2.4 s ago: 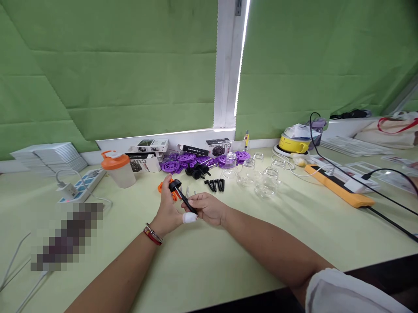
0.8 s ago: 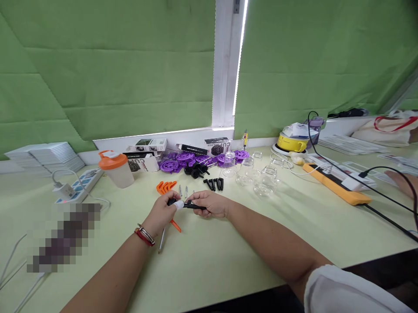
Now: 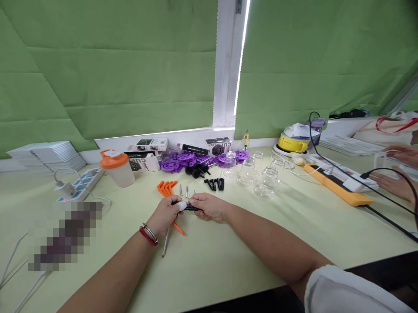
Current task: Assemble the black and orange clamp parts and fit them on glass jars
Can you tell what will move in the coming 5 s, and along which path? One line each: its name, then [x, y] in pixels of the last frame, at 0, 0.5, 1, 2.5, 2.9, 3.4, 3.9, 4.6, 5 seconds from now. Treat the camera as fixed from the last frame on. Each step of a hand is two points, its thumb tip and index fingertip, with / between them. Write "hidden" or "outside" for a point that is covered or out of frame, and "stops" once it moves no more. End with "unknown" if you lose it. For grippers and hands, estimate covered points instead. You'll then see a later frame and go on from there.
black clamp assembly with orange lever: [176, 207] [178, 207] [179, 211] [185, 200] [187, 202] [190, 209] stops
black plastic sleeve: [193, 209] [192, 209] [189, 210] [193, 216] [195, 218] stops
left hand: [186, 205]/[184, 207] [186, 206]/[185, 207] [184, 196]/[189, 202] [200, 222]/[184, 189] [201, 224]/[186, 187] [203, 222]/[190, 185] [203, 225]/[192, 187] stops
right hand: [189, 201]/[192, 207] [188, 202]/[191, 208] [186, 203]/[190, 210] [183, 203]/[188, 192] [184, 205]/[187, 192] stops

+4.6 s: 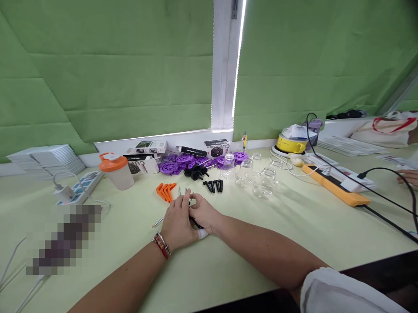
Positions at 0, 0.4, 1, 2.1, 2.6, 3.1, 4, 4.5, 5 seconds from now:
black clamp assembly with orange lever: [189, 212] [190, 213] [178, 210] [181, 215] stops
small metal screw: hidden hidden [192, 195] [192, 197] [183, 204] [183, 209] hidden hidden hidden
left hand: [203, 227]/[193, 190] [204, 226]/[193, 188] [184, 207]/[184, 190] [181, 200]/[189, 204] [183, 199]/[192, 209] [185, 202]/[188, 213] stops
right hand: [182, 210]/[187, 196] [182, 209]/[186, 196] [198, 190]/[195, 187] [194, 200]/[192, 199] [186, 208]/[185, 204] [185, 213]/[184, 207] [185, 218]/[187, 208] stops

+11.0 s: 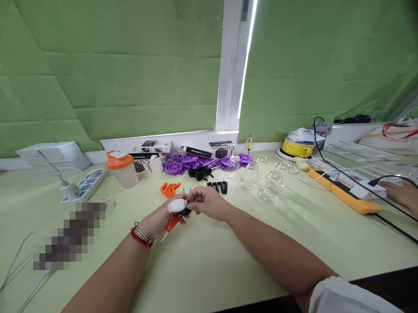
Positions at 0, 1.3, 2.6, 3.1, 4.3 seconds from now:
black clamp assembly with orange lever: [184, 210] [177, 195] [139, 194] [148, 194] [136, 196]
black plastic sleeve: hidden [191, 201] [156, 197] [160, 198] hidden
left hand: [187, 203]/[192, 202] [187, 195]/[181, 186] [144, 191]/[135, 191] [151, 188]/[141, 180] [160, 186]/[154, 179]
right hand: [187, 207]/[189, 203] [193, 204]/[195, 203] [216, 174]/[215, 176] [201, 177]/[206, 181] [202, 176]/[204, 183]

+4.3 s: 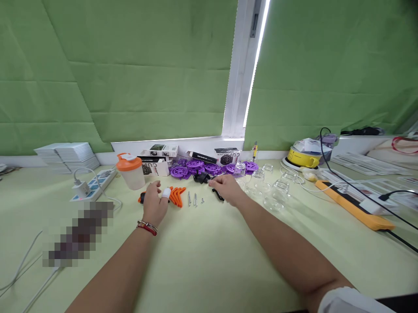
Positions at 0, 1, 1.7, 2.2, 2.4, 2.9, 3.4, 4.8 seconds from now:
black clamp body with metal rod: [210, 181] [176, 205] [164, 202] [168, 205] [175, 209] [181, 215] [194, 216] [177, 197]
orange clamp lever: hidden [183, 193] [184, 190] [185, 188] [203, 186] [208, 197] [204, 207] [185, 191]
left hand: [168, 189]/[162, 181] [176, 192]/[179, 203] [165, 190]/[165, 197] [173, 198]/[170, 199] [182, 204]/[178, 203] [195, 211]/[188, 213] [204, 227]/[200, 211] [184, 196]/[181, 188]
right hand: [209, 181]/[211, 189] [210, 203]/[206, 203] unknown

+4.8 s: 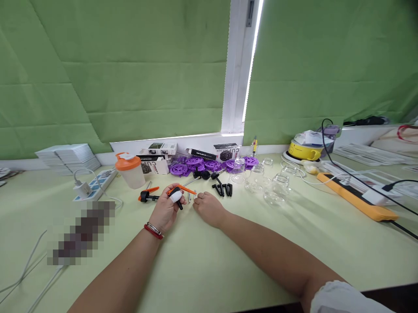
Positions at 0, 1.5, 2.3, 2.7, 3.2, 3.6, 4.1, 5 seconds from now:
black clamp body with metal rod: [176, 194] [192, 204] [199, 214] [195, 205] [202, 220] [187, 207] [185, 204] [181, 199]
orange clamp lever: [183, 188] [193, 199] [207, 211] [203, 201] [197, 197] [193, 195] [190, 192] [186, 189]
black plastic sleeve: [231, 190] [231, 190] [231, 190] [231, 190] [231, 190] hidden hidden [202, 202]
long metal bolt: [195, 197] [196, 204] [194, 213] [193, 217] [201, 231] [189, 214] [188, 212] [189, 207]
left hand: [183, 193]/[179, 185] [202, 210]/[201, 195] [209, 219]/[211, 211] [204, 209]/[206, 199] [210, 214]/[207, 218] [194, 196]/[194, 201] [187, 194]/[187, 197] [190, 197]/[186, 196]
right hand: [196, 207]/[198, 209] [201, 199]/[196, 199] [201, 204]/[197, 206] [202, 223]/[191, 200] [203, 216]/[194, 216] [215, 186]/[215, 179] [218, 190]/[220, 192] [206, 204]/[202, 203]

